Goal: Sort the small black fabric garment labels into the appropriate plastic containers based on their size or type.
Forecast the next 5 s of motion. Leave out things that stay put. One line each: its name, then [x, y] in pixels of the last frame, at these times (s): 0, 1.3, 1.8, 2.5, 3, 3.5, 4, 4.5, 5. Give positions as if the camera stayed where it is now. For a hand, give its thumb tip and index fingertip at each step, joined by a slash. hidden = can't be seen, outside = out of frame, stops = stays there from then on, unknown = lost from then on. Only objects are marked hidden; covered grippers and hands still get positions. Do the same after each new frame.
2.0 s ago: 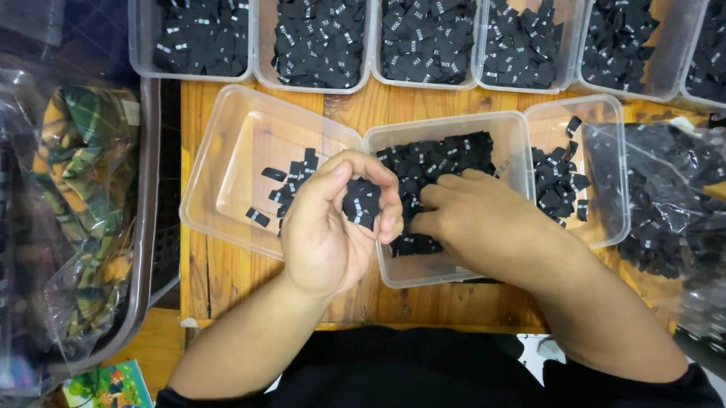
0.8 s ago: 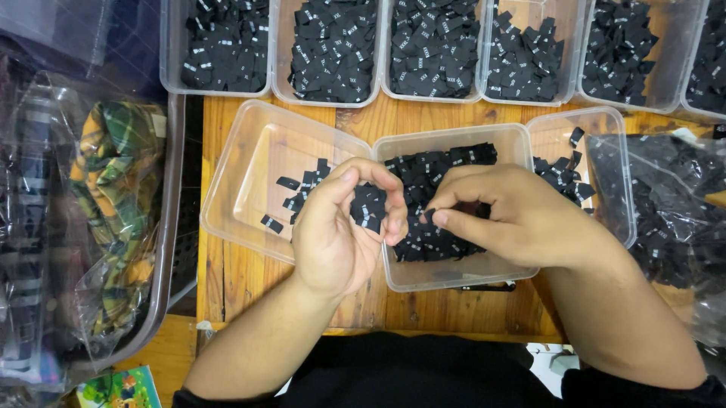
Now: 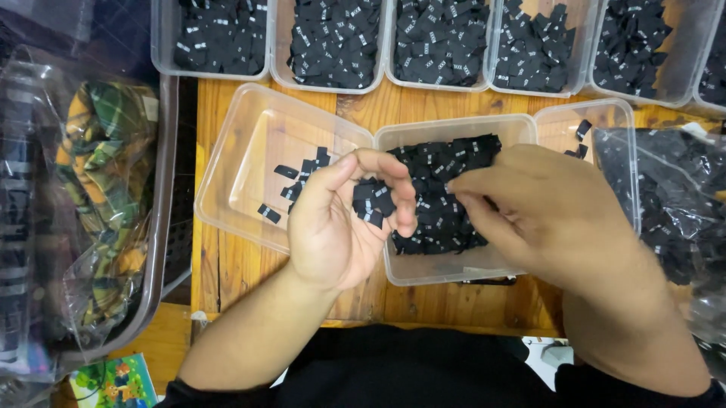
large clear square tub full of black labels: [458, 198] [458, 198] [458, 198] [458, 198] [458, 198] [458, 198] [458, 198] [462, 189] [460, 184]
black and silver thread snips: [488, 281] [488, 281] [488, 281] [488, 281] [488, 281] [488, 281] [488, 281] [462, 285] [442, 288]
handful of black fabric labels: [372, 202] [373, 197] [379, 204] [371, 201] [373, 202] [392, 215] [388, 211] [385, 218] [382, 226]
small black fabric label: hidden hidden [449, 198] hidden hidden [449, 211] [440, 209] [412, 181] [408, 180]
left hand: [351, 162]/[402, 171] [361, 165]/[404, 169] [428, 193]/[432, 191] [413, 193]/[410, 200] [414, 192]/[413, 200] [438, 212]/[439, 206] [437, 203]/[431, 207] [408, 187]/[416, 186] [401, 184]/[409, 185]
right hand: [469, 194]/[456, 195] [462, 196]/[506, 216] [477, 192]/[473, 197] [472, 188]/[486, 200] [462, 205]/[461, 181] [461, 212]/[463, 218] [476, 209]/[474, 216] [471, 311]/[454, 287] [478, 290]/[463, 270]

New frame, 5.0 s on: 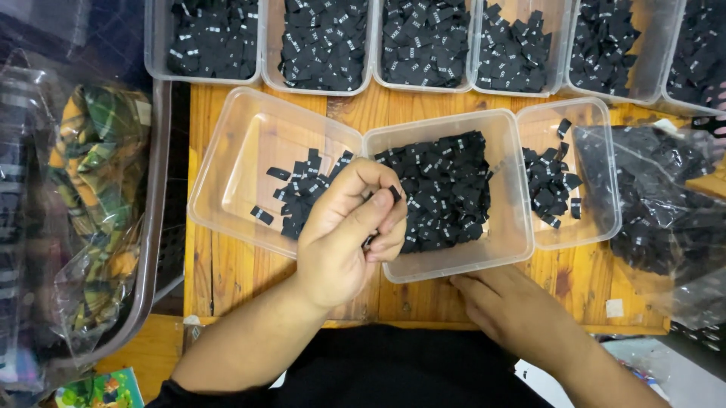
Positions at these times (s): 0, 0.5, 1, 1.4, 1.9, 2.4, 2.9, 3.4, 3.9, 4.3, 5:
large clear square tub full of black labels: [448, 195] [447, 180] [450, 150] stops
black and silver thread snips: [434, 298] [417, 302] [461, 289] [463, 285] [493, 275] [468, 281] [469, 268] stops
handful of black fabric labels: [370, 239] [357, 212] [356, 209] [368, 213] [418, 253] [406, 265] stops
small black fabric label: [395, 194] [388, 185] [403, 192] [416, 199] [468, 260] [440, 259] [438, 249] stops
left hand: [388, 197]/[396, 198] [385, 195]/[382, 194] [400, 200]/[400, 192] [411, 209]/[418, 199] [470, 262]/[472, 265] [437, 258]/[441, 263] [433, 245]/[445, 249] stops
right hand: [468, 300]/[453, 280] [424, 306]/[413, 298] [465, 291]/[451, 288] [467, 288]/[448, 278] [490, 288]/[470, 248] [450, 293]/[448, 262] [447, 270]/[448, 249] stops

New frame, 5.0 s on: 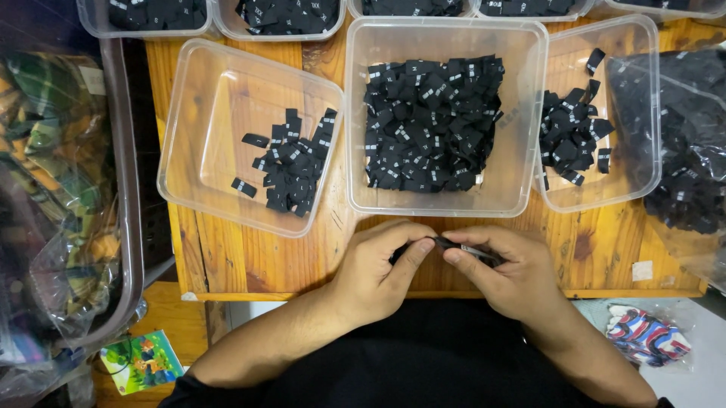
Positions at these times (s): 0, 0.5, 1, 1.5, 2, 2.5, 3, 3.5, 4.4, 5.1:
black and silver thread snips: [470, 250] [471, 249] [473, 250] [474, 253] [474, 252] [474, 250] [475, 255] [475, 258] [474, 256] [483, 242]
small black fabric label: [437, 240] [438, 240] [440, 240] [439, 246] [442, 248] [442, 246] [439, 252] [441, 257] [443, 256] [412, 232]
left hand: [428, 233]/[445, 240] [429, 233]/[446, 240] [431, 234]/[447, 240] [434, 238]/[446, 247] [435, 240]/[447, 250] [435, 237]/[447, 248] [436, 246]/[448, 259] [438, 248]/[448, 269] [437, 246]/[447, 265] [404, 226]/[428, 229]
right hand: [448, 253]/[447, 236] [448, 251]/[447, 236] [450, 248]/[447, 235] [450, 252]/[447, 238] [448, 252]/[446, 238] [447, 249]/[443, 235] [448, 258]/[446, 244] [448, 264]/[445, 249] [444, 258]/[443, 247] [467, 249]/[448, 226]

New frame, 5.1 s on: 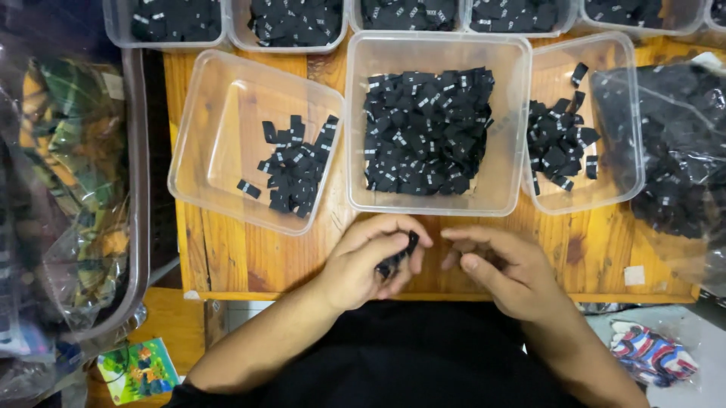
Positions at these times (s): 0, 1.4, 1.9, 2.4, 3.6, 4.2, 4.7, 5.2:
black and silver thread snips: [479, 249] hidden hidden hidden [464, 314] [467, 324] [464, 321] [431, 294]
handful of black fabric labels: [391, 263] [397, 263] [396, 265] [315, 273] hidden hidden hidden hidden
black XXXL size label: hidden hidden hidden hidden hidden hidden [406, 195] [313, 172]
left hand: [404, 234]/[427, 237] [403, 248]/[409, 255] [398, 256]/[411, 259] [290, 235]/[324, 269] [421, 219]/[424, 232] [428, 199]/[429, 213] [429, 188]/[425, 195] [305, 174]/[320, 189]

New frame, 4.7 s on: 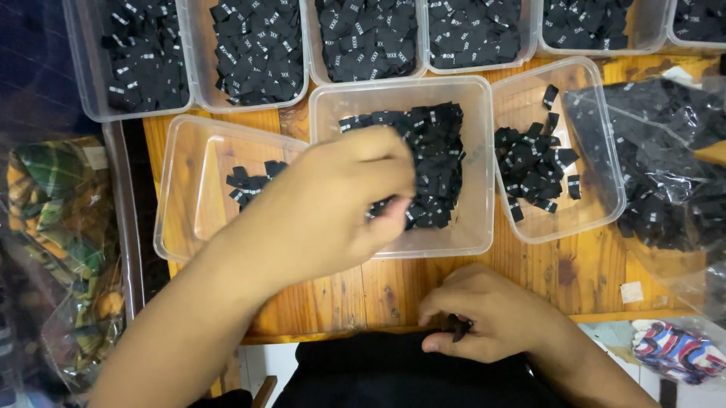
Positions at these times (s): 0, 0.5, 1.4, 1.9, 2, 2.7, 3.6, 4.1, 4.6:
clear square tub with a few black labels: [236, 190] [236, 190] [236, 190] [236, 190] [236, 190] [211, 208] [220, 191] [208, 190] [208, 190]
black and silver thread snips: [459, 328] [424, 301] [403, 275] [425, 275] stops
black XXXL size label: [380, 207] [279, 194] hidden hidden hidden hidden hidden hidden hidden
left hand: [402, 198]/[398, 205] [273, 197]/[286, 212] [299, 197]/[300, 190] [316, 201]/[298, 154] [320, 205]/[304, 151] [230, 169]/[203, 130] [259, 175]/[278, 133] [281, 174]/[292, 142] [282, 174]/[295, 143]
right hand: [422, 347]/[423, 328] [411, 308]/[409, 286] [404, 305]/[399, 272] [423, 249]/[414, 228] [396, 231]/[389, 209] [326, 158]/[270, 105] [413, 137]/[395, 117] [439, 163]/[427, 144] [417, 197]/[418, 183]

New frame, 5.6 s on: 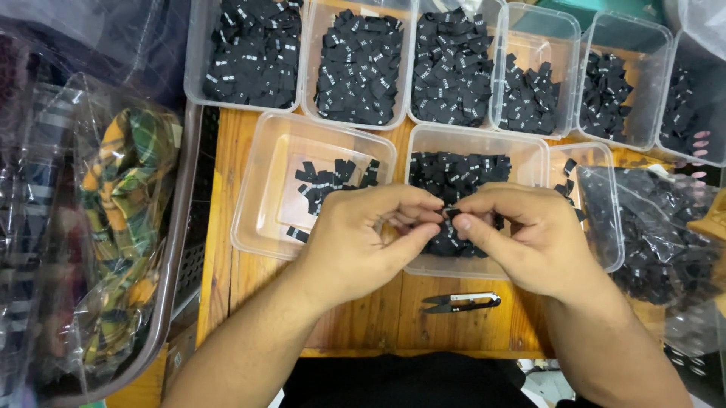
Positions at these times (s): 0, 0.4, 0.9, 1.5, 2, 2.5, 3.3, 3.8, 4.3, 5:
small black fabric label: [450, 212] [461, 217] [445, 216] [364, 215] [368, 227] [367, 226] [370, 227] [376, 229] stops
small black fabric label: hidden hidden hidden hidden hidden hidden [435, 220] [396, 223] [374, 216] [374, 215]
left hand: [438, 230]/[442, 208] [423, 213]/[429, 193] [440, 225]/[446, 213] [365, 195]/[370, 186] [374, 182]/[382, 189] [371, 183]/[381, 190] [375, 186]/[385, 193] [397, 188]/[426, 205] [379, 174]/[403, 196] [377, 174]/[404, 196]
right hand: [458, 220]/[451, 220] [467, 225]/[464, 231] [447, 223]/[449, 238] [430, 235]/[410, 214] [428, 228]/[420, 211] [433, 224]/[426, 218] [433, 230]/[433, 223] [399, 244]/[403, 219] [429, 228]/[422, 213] [434, 216]/[428, 214]

